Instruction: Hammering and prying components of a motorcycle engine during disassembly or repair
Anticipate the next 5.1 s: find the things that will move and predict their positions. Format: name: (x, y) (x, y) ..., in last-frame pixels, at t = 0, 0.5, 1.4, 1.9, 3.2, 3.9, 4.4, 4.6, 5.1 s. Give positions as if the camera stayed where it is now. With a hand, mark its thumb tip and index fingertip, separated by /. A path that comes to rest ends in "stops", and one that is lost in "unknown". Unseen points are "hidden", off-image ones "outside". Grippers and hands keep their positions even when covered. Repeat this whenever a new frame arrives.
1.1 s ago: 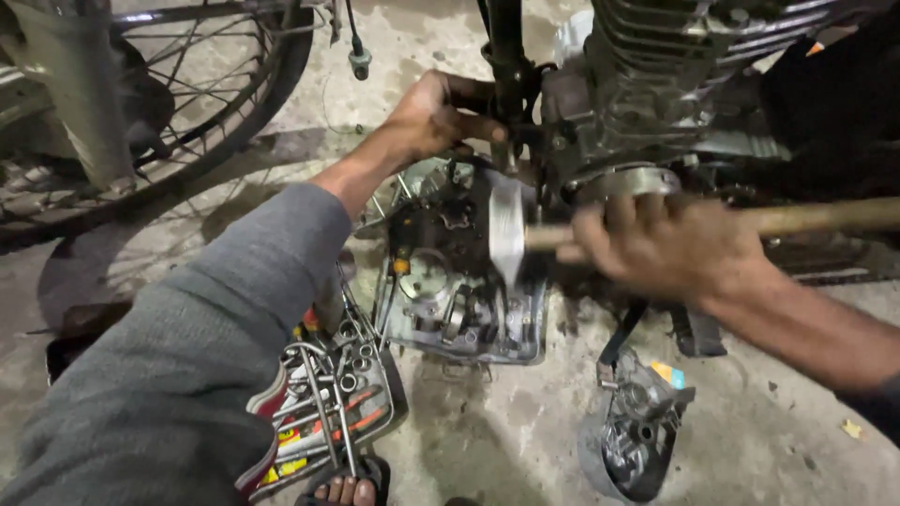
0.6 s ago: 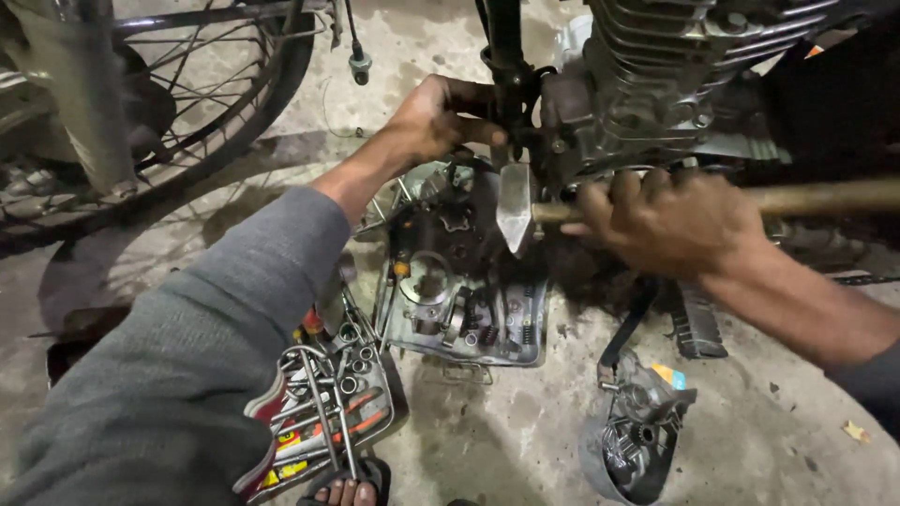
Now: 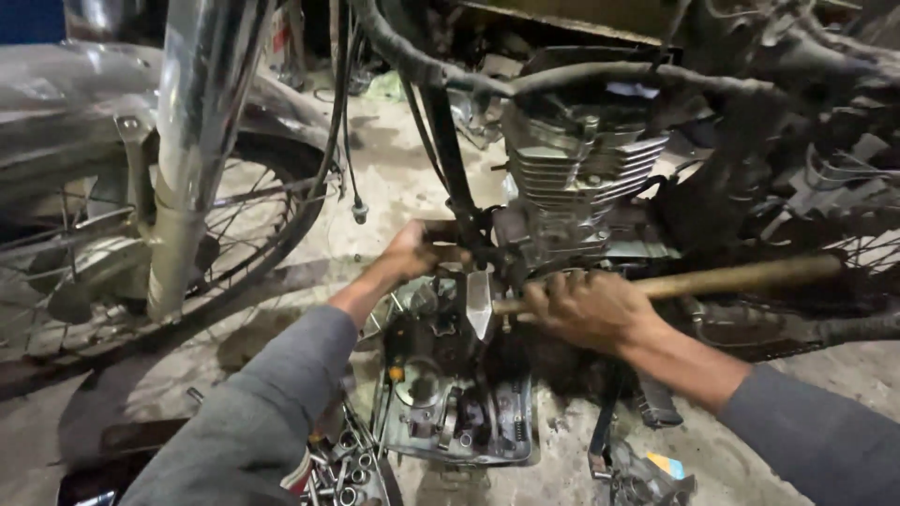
hammer with long wooden handle: (650, 288) (649, 276) (645, 268) (643, 263) (649, 266) (644, 282) (619, 363) (476, 402) (443, 382)
left hand: (474, 257)/(473, 233) (464, 251)/(463, 230) (466, 251)/(466, 223) (465, 253)/(468, 234) (452, 248)/(452, 234) (493, 238)/(480, 237) (484, 241)/(475, 238) (482, 228)/(465, 229) (496, 230)/(456, 203)
right hand: (532, 310)/(550, 297) (538, 318)/(553, 303) (548, 291)/(547, 282) (533, 318)/(550, 302) (542, 299)/(546, 288) (546, 302)/(549, 296) (513, 358)/(509, 338) (443, 403)/(449, 385) (400, 313)/(409, 305)

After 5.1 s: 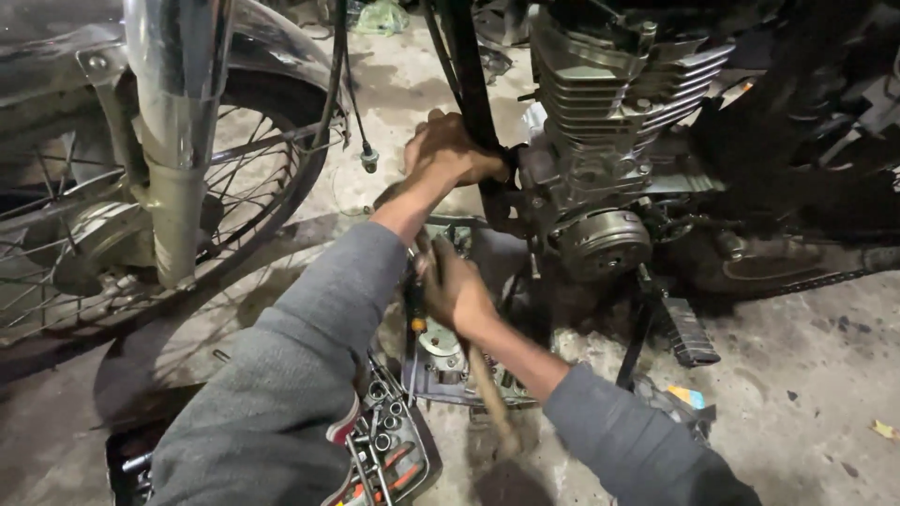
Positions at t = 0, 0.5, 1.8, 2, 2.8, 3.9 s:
hammer with long wooden handle: (461, 335) (471, 320) (701, 191) (693, 207) (690, 191) (690, 337)
left hand: (509, 171)/(463, 143) (514, 177)/(467, 148) (509, 164)/(489, 169) (507, 168)/(489, 169) (493, 172)/(478, 175) (507, 174)/(497, 179)
right hand: (412, 268)/(420, 258) (451, 236)/(447, 248) (587, 253)/(589, 223) (581, 270)/(592, 228) (579, 239)/(578, 220) (581, 318)/(598, 303)

